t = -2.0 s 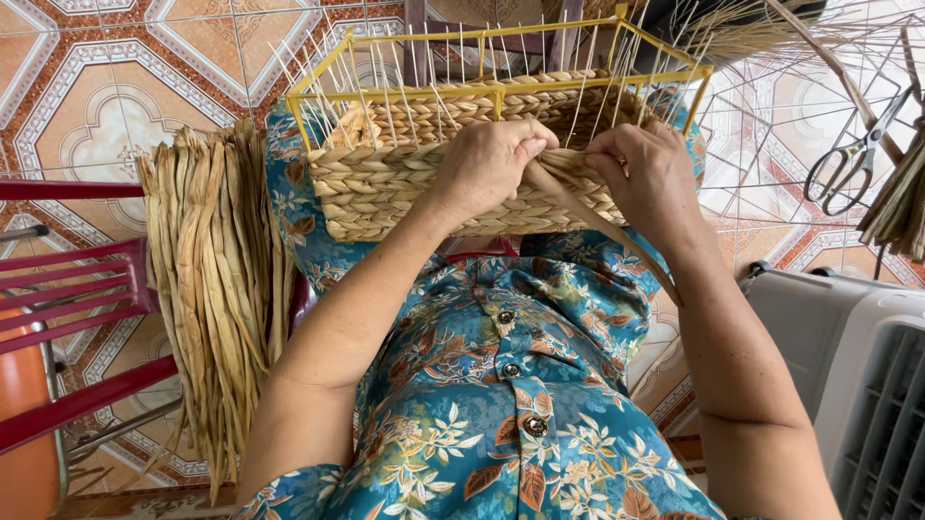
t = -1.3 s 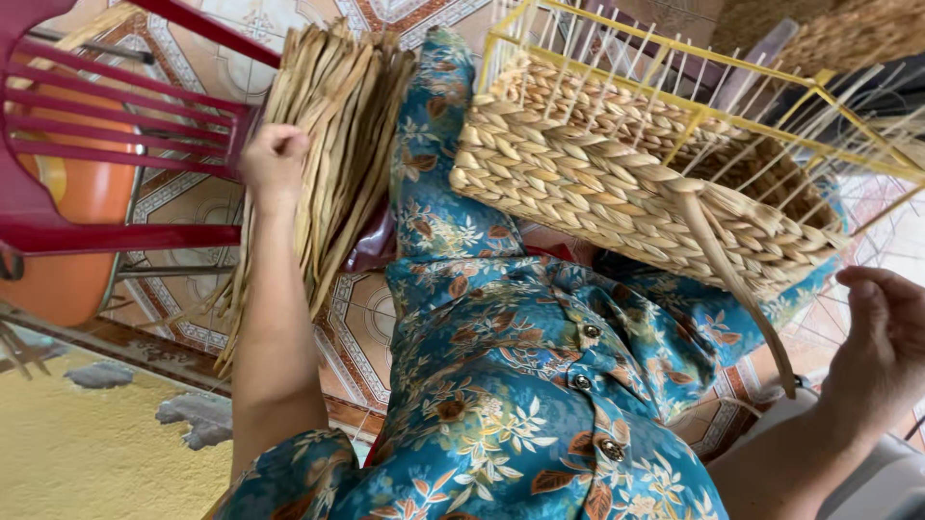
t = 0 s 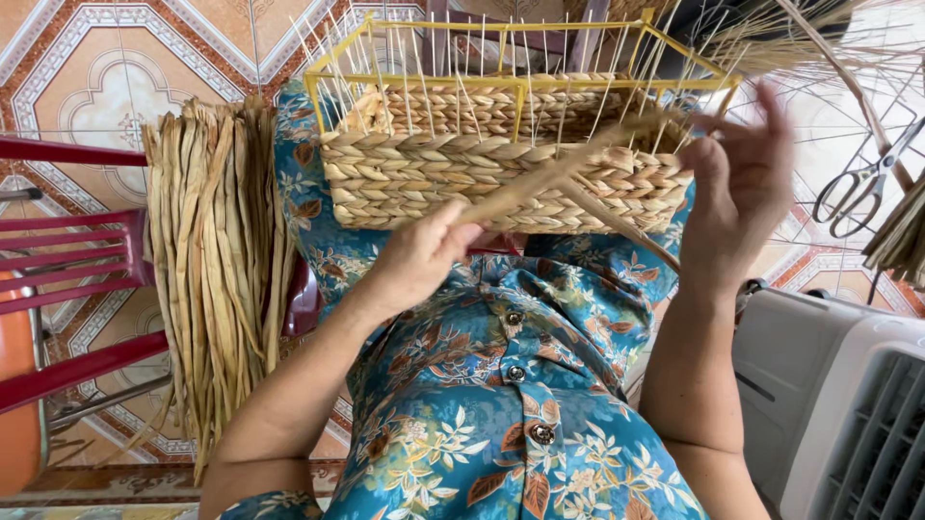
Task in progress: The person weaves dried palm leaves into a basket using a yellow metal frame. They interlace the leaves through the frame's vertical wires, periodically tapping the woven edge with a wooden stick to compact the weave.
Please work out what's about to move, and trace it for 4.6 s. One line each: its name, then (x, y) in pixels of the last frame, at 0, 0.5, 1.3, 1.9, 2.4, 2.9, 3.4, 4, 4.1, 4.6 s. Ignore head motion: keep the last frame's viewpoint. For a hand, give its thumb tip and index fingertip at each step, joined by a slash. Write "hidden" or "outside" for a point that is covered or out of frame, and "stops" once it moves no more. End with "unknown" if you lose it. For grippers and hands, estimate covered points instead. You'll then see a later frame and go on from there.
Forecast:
wide dried palm leaf strip: (535, 182) (505, 210) (542, 217) (538, 201) (555, 274) (513, 286) (529, 263) (889, 217) (859, 215) (695, 203)
left hand: (485, 227)/(484, 227) (481, 257)/(516, 235) (549, 226)/(547, 232) (505, 256)/(526, 247) (548, 298)/(523, 284) (466, 283)/(428, 270) (404, 280)/(380, 270) (517, 268)/(535, 252) (505, 219)/(518, 207) (564, 149)/(566, 131)
right hand: (667, 144)/(669, 114) (565, 215)/(557, 211) (580, 235)/(581, 262) (589, 166)/(583, 134) (571, 284)/(581, 293) (575, 315)/(588, 308) (698, 278)/(684, 269) (924, 261)/outside (905, 256)/(923, 257) (609, 164)/(618, 152)

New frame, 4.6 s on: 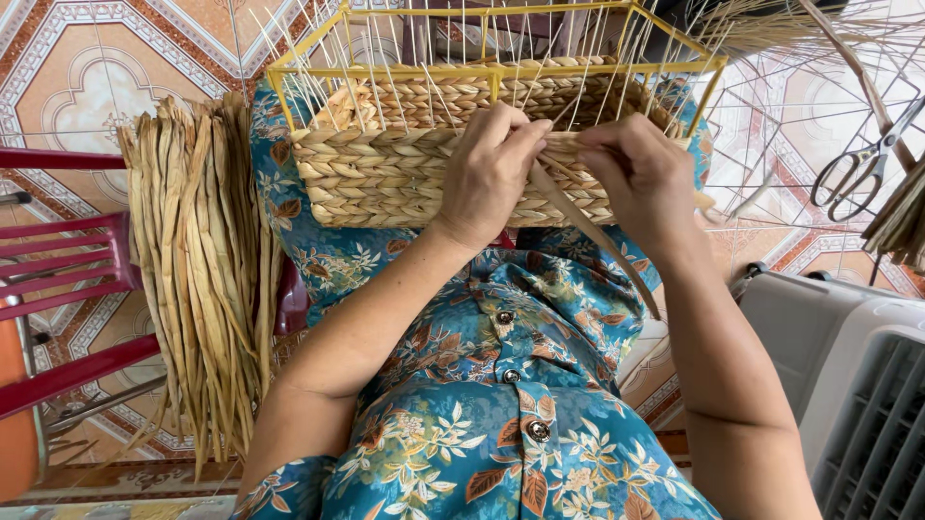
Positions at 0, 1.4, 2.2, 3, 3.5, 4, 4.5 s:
wide dried palm leaf strip: (679, 191) (695, 188) (654, 141) (569, 246) (580, 266) (582, 189) (634, 122)
left hand: (544, 143)/(544, 124) (544, 139)/(549, 132) (542, 133)/(542, 130) (546, 135)/(542, 141) (557, 127)/(557, 121) (563, 129)/(553, 116) (564, 137)/(551, 143)
right hand: (591, 155)/(599, 142) (557, 172)/(566, 152) (578, 135)/(578, 137) (558, 157)/(559, 148) (580, 146)/(587, 141) (564, 193)/(578, 164) (596, 151)/(603, 142)

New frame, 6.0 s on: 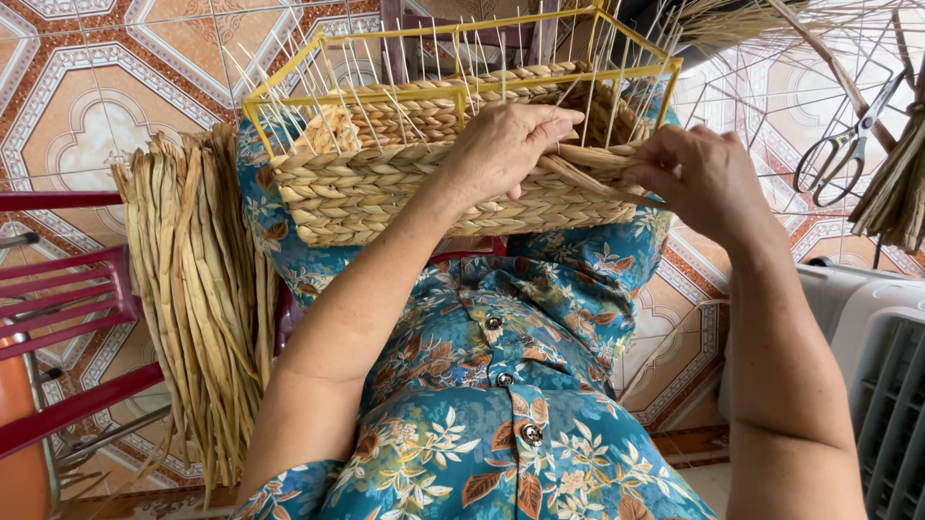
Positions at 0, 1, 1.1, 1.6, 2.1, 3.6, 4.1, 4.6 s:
woven basket with yellow metal frame: (462, 142) (456, 137) (456, 136) (465, 139) (454, 138) (458, 135) (454, 135) (444, 136)
wide dried palm leaf strip: (614, 159) (608, 157) (602, 151) (600, 149) (612, 204) (652, 141) (645, 142) (650, 178)
left hand: (566, 124)/(575, 113) (579, 144)/(565, 147) (580, 139)/(561, 144) (575, 136)/(578, 140) (581, 128)/(588, 117) (595, 139)/(603, 136) (576, 112)/(576, 105) (616, 128)/(609, 127)
right hand: (625, 170)/(643, 160) (636, 125)/(635, 120) (629, 138)/(625, 134) (604, 151)/(605, 148) (632, 146)/(655, 139) (650, 145)/(664, 117) (678, 149)/(698, 135) (645, 122)/(640, 97)

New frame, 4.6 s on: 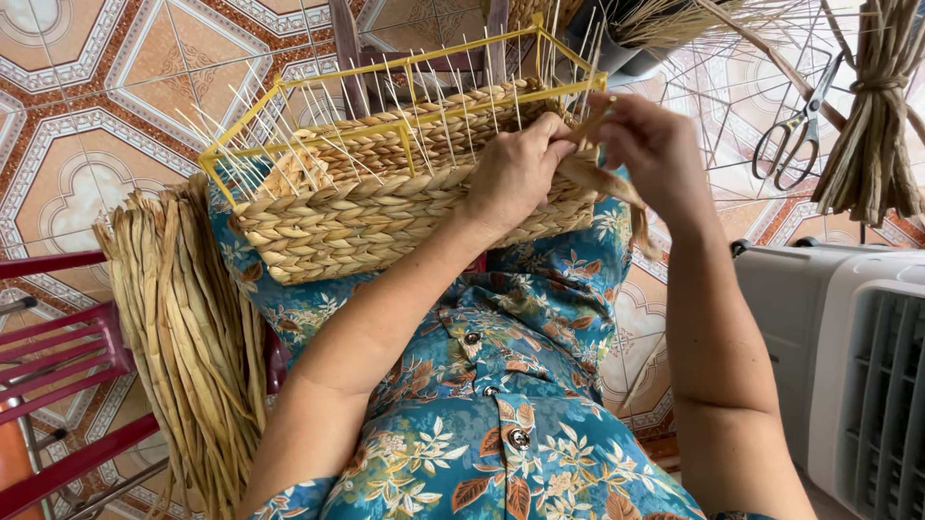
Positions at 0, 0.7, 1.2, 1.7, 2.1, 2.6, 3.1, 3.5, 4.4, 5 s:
woven basket with yellow metal frame: (409, 166) (412, 163) (412, 188) (412, 188) (412, 188) (412, 188) (403, 168) (399, 169) (398, 168) (408, 166)
wide dried palm leaf strip: (614, 185) (602, 207) (592, 211) (592, 211) (592, 211) (592, 211) (594, 206) (589, 207) (566, 192) (704, 175)
thin brown dried palm leaf strip: hidden hidden hidden (186, 273) (174, 240) (559, 243) (650, 285) (662, 266) (709, 173) (608, 139)
left hand: (575, 142)/(569, 142) (584, 142)/(591, 141) (445, 183)/(441, 147) (189, 280)/(175, 285) (181, 259)/(185, 254) (483, 261)/(489, 245) (562, 153)/(561, 135) (556, 158)/(552, 150) (552, 144)/(546, 136) (579, 150)/(579, 151)
right hand: (602, 133)/(594, 111) (608, 148)/(624, 139) (676, 153)/(677, 151) (687, 184)/(684, 186) (625, 201)/(610, 194) (681, 189)/(667, 184) (752, 179)/(748, 158) (590, 155)/(595, 142) (573, 211)/(586, 200) (609, 137)/(615, 142)

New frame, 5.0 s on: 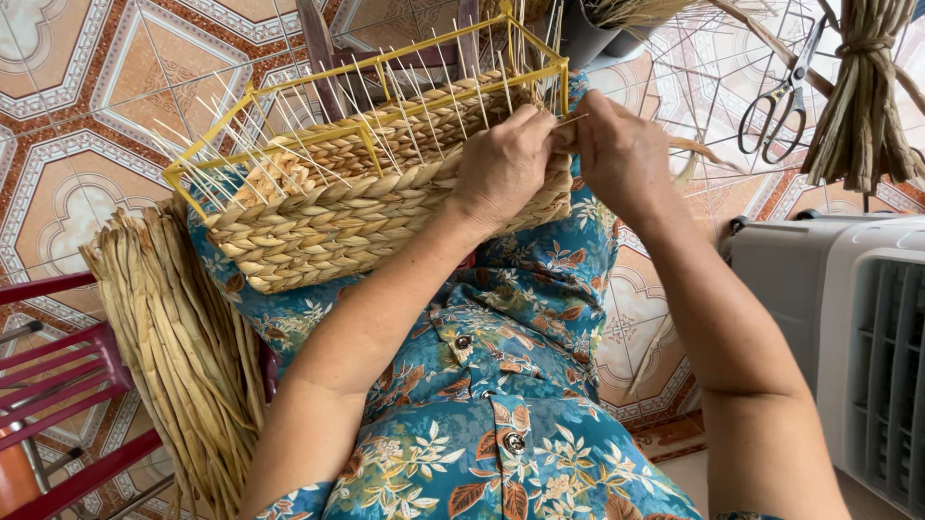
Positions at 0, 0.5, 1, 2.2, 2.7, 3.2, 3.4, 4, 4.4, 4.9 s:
woven basket with yellow metal frame: (380, 165) (379, 161) (379, 156) (381, 158) (374, 162) (376, 162) (378, 162) (377, 149) (464, 156) (407, 207)
wide dried palm leaf strip: (679, 146) (581, 132) (553, 44) (621, 126) (664, 98) (712, 71) (692, 67) (612, 52) (521, 233) (431, 357)
thin brown dried palm leaf strip: (578, 118) (653, 200) hidden (594, 165) (576, 154) (733, 140) (725, 108) (655, 1) (493, 76) (448, 250)
left hand: (551, 133)/(552, 134) (555, 138)/(549, 124) (553, 128)/(536, 130) (527, 112)/(531, 91) (536, 121)/(545, 106) (533, 125)/(538, 110) (563, 117)/(549, 102) (550, 28)/(532, 32) (349, 185)/(333, 164) (308, 289)/(285, 263)
right hand: (580, 116)/(586, 120) (589, 114)/(603, 107) (563, 107)/(555, 90) (665, 95)/(650, 96) (565, 165)/(586, 114) (577, 126)/(574, 117) (568, 117)/(569, 109) (623, 129)/(625, 106) (634, 172)/(642, 116) (529, 259)/(566, 204)

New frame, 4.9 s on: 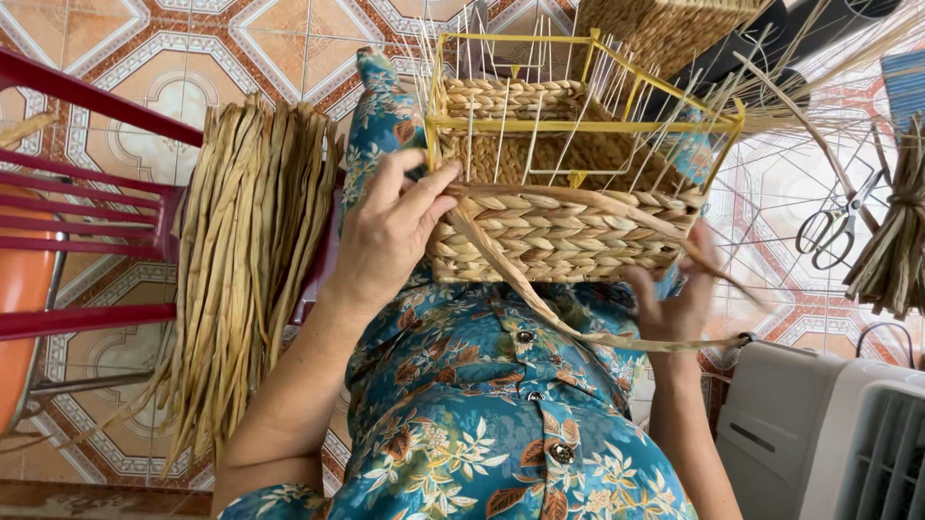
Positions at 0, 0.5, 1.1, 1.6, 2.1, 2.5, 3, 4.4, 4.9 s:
woven basket with yellow metal frame: (567, 173) (550, 176) stops
wide dried palm leaf strip: (542, 308) (536, 344) (528, 342) (507, 322) (580, 268) (630, 223) (570, 209) (528, 236) (556, 285)
thin brown dried palm leaf strip: (622, 211) (596, 305) (553, 214) (559, 223) (579, 297) (593, 349) (551, 287) (602, 203) (586, 206)
left hand: (454, 207)/(455, 173) (445, 212)/(443, 202) (465, 205)/(468, 193) (441, 177)/(450, 183) (469, 197)/(463, 193) (478, 191)/(482, 196) (465, 194)/(469, 179) (506, 192)/(498, 190) (491, 186)/(496, 180)
right hand: (633, 266)/(691, 227) (476, 198)/(477, 165) (525, 241)/(535, 199) (505, 290)/(498, 278) (504, 202)/(498, 172) (498, 235)/(504, 208) (572, 217)/(591, 211) (520, 233)/(524, 218) (591, 214)/(608, 206)

